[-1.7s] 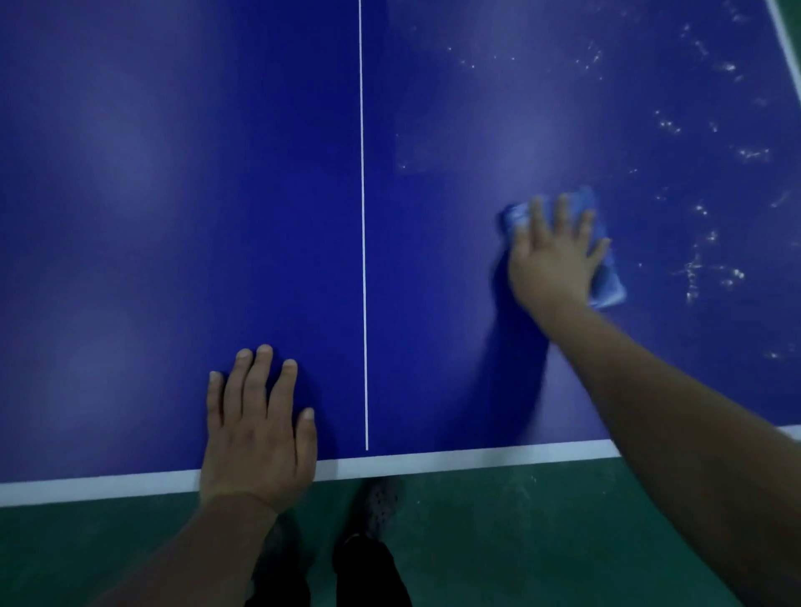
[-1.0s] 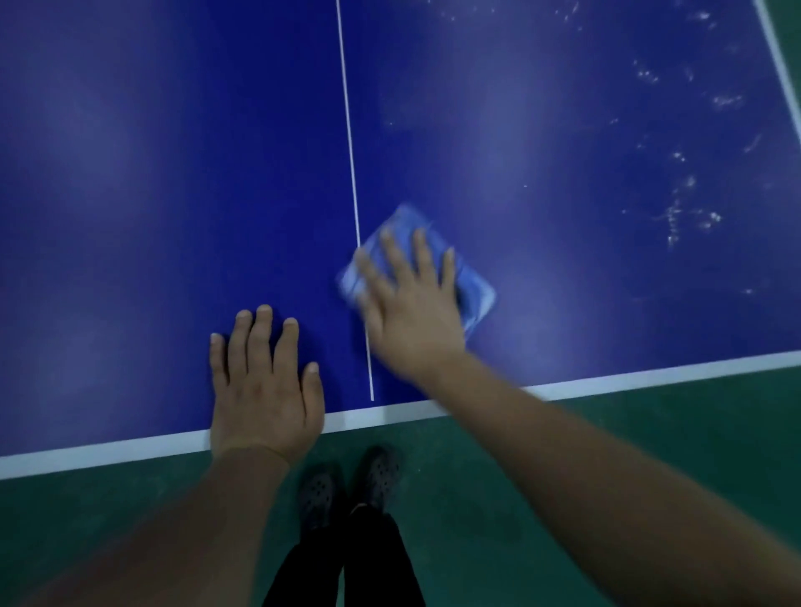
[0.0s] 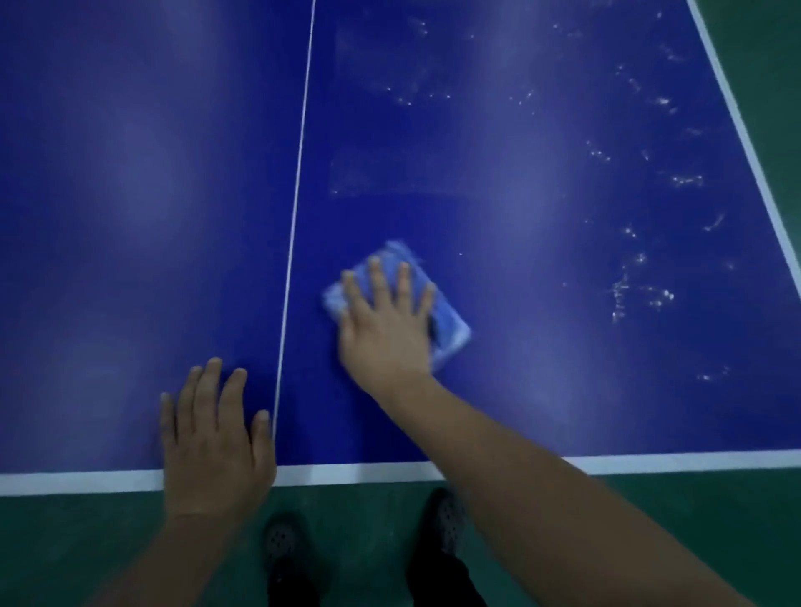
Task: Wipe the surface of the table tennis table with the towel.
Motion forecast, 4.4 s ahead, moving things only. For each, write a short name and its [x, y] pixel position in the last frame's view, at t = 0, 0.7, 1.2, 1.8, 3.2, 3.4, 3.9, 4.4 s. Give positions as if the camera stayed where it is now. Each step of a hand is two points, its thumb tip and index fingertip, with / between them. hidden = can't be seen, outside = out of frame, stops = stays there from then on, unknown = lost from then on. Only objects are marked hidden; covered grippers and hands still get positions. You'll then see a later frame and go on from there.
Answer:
blue towel: [397, 313] [526, 324] [589, 332] [555, 356] outside [794, 397] [800, 375] outside
left hand: [255, 412]/[228, 378] [440, 413]/[413, 380] [440, 410]/[413, 378] [442, 411]/[416, 377] [650, 414]/[607, 383] stops
right hand: [348, 311]/[352, 273] [489, 338]/[478, 304] [550, 330]/[548, 295] [514, 361]/[508, 325] [783, 316]/[771, 287] [757, 413]/[727, 376] [767, 385]/[737, 355] [786, 318]/[768, 319]

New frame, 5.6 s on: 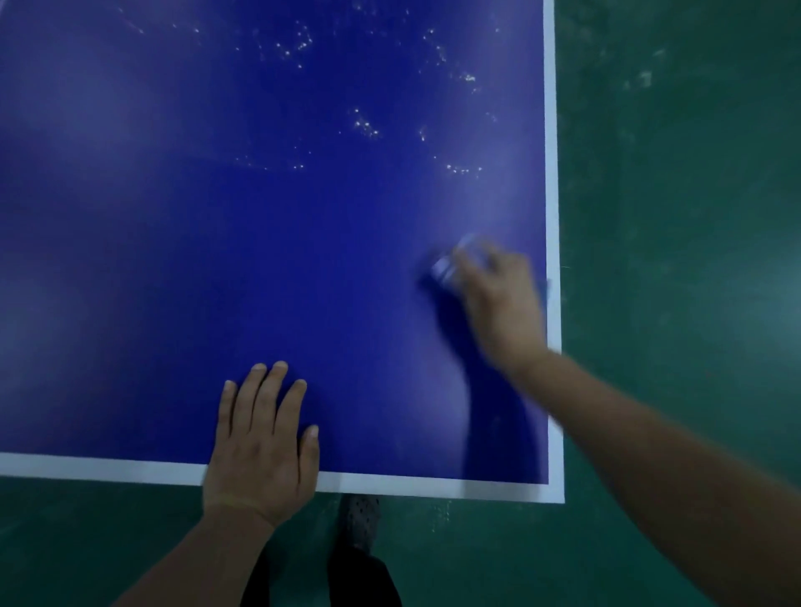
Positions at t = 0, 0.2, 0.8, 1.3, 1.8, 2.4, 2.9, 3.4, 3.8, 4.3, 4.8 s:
blue towel: [488, 285] [544, 269] [407, 425] [331, 409] [467, 444] [475, 263] [527, 84] [528, 75] [525, 108] [391, 147] [399, 98]
left hand: [308, 424]/[288, 388] [308, 423]/[288, 385] [307, 421]/[288, 383] [234, 429]/[227, 387] [263, 481]/[263, 440] [386, 358]/[361, 330] [413, 315]/[367, 303] [418, 312]/[369, 300] [413, 314]/[367, 303] [407, 318]/[369, 307] [407, 315]/[370, 308]
right hand: [459, 271]/[448, 264] [512, 260]/[508, 257] [381, 452]/[350, 438] [282, 432]/[265, 401] [439, 434]/[429, 406] [444, 271]/[430, 246] [502, 68]/[502, 52] [500, 62]/[492, 41] [499, 112]/[476, 99] [386, 179]/[351, 181] [378, 122]/[346, 111]

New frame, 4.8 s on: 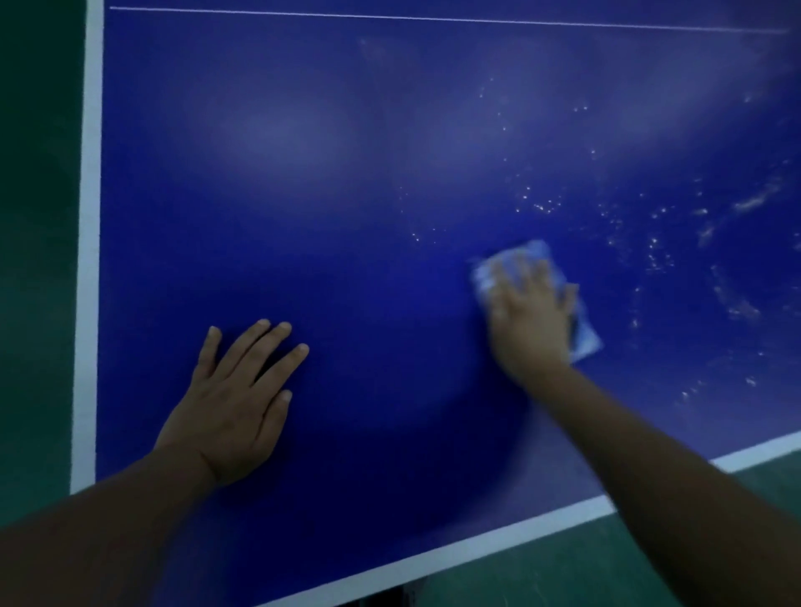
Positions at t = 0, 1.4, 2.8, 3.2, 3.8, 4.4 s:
blue towel: [536, 308] [508, 162] [490, 107] [326, 62] [396, 52] [521, 42]
left hand: [286, 386]/[295, 349] [266, 345]/[250, 331] [276, 172]/[251, 167] stops
right hand: [499, 295]/[498, 264] [475, 137]/[484, 118] [456, 89]/[461, 79] [289, 51]/[283, 34] [356, 47]/[346, 35] [491, 35]/[485, 23]

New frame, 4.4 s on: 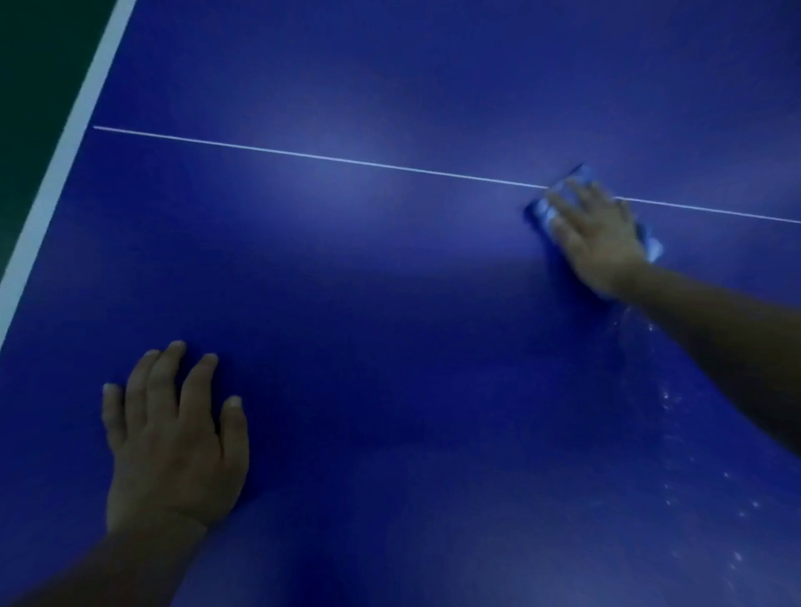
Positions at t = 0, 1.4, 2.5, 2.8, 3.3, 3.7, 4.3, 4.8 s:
blue towel: [595, 228] [495, 458] [572, 595] outside outside outside outside outside
left hand: [232, 398]/[204, 362] outside outside outside outside outside outside outside
right hand: [558, 215]/[553, 190] [441, 485]/[413, 434] outside/[485, 555] outside/[470, 586] outside outside outside outside

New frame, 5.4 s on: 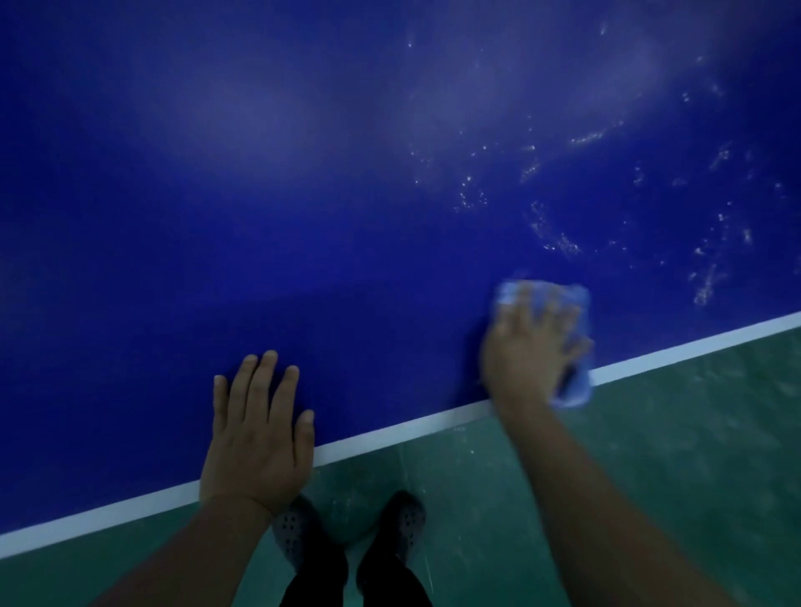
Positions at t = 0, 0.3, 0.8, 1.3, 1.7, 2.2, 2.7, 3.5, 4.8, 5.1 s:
blue towel: [542, 343] [572, 362] [514, 347] [438, 352] [415, 230] [382, 34] [388, 11] outside [374, 2] outside
left hand: [307, 403]/[283, 374] [302, 408]/[281, 373] [302, 408]/[280, 371] [304, 408]/[284, 371] [301, 282]/[290, 265] [301, 122]/[271, 117] [300, 130]/[274, 126] [303, 138]/[276, 129] [300, 138]/[275, 136] [299, 118]/[273, 135]
right hand: [510, 316]/[529, 285] [542, 355]/[541, 314] [471, 343]/[467, 306] [393, 372]/[382, 337] [382, 261]/[358, 240] [353, 50]/[334, 37] [353, 22]/[337, 7] outside outside outside

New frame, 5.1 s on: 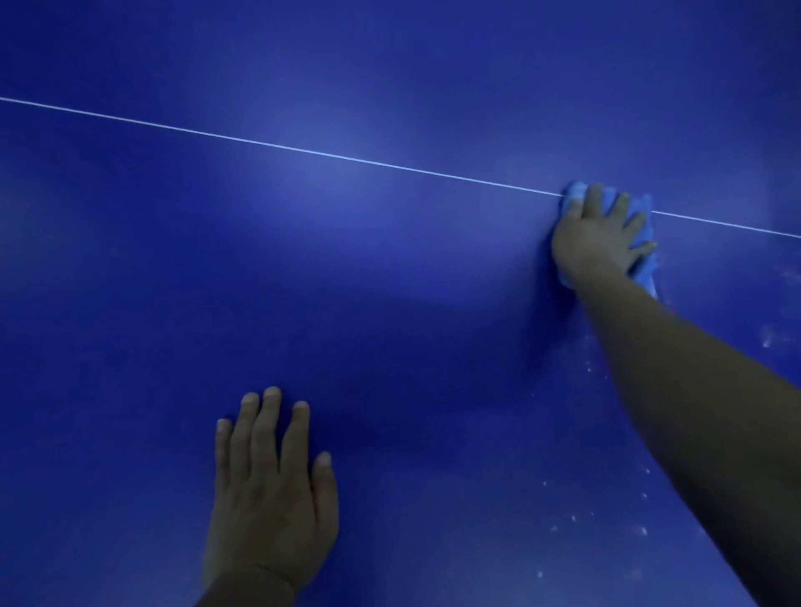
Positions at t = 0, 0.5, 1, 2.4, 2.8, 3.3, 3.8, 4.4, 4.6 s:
blue towel: [607, 242] [620, 237] [502, 231] [530, 443] [590, 315] [579, 352] [521, 383] outside outside
left hand: [321, 445]/[289, 412] [319, 457]/[287, 413] [320, 451]/[290, 410] [318, 451]/[291, 411] [319, 452]/[288, 406] [324, 458]/[293, 405] outside/[234, 604] outside outside
right hand: [583, 197]/[598, 189] [581, 213]/[584, 190] [456, 238]/[441, 208] [494, 481]/[459, 447] [545, 318]/[532, 281] [519, 342]/[509, 303] [462, 375]/[454, 329] outside/[526, 569] outside

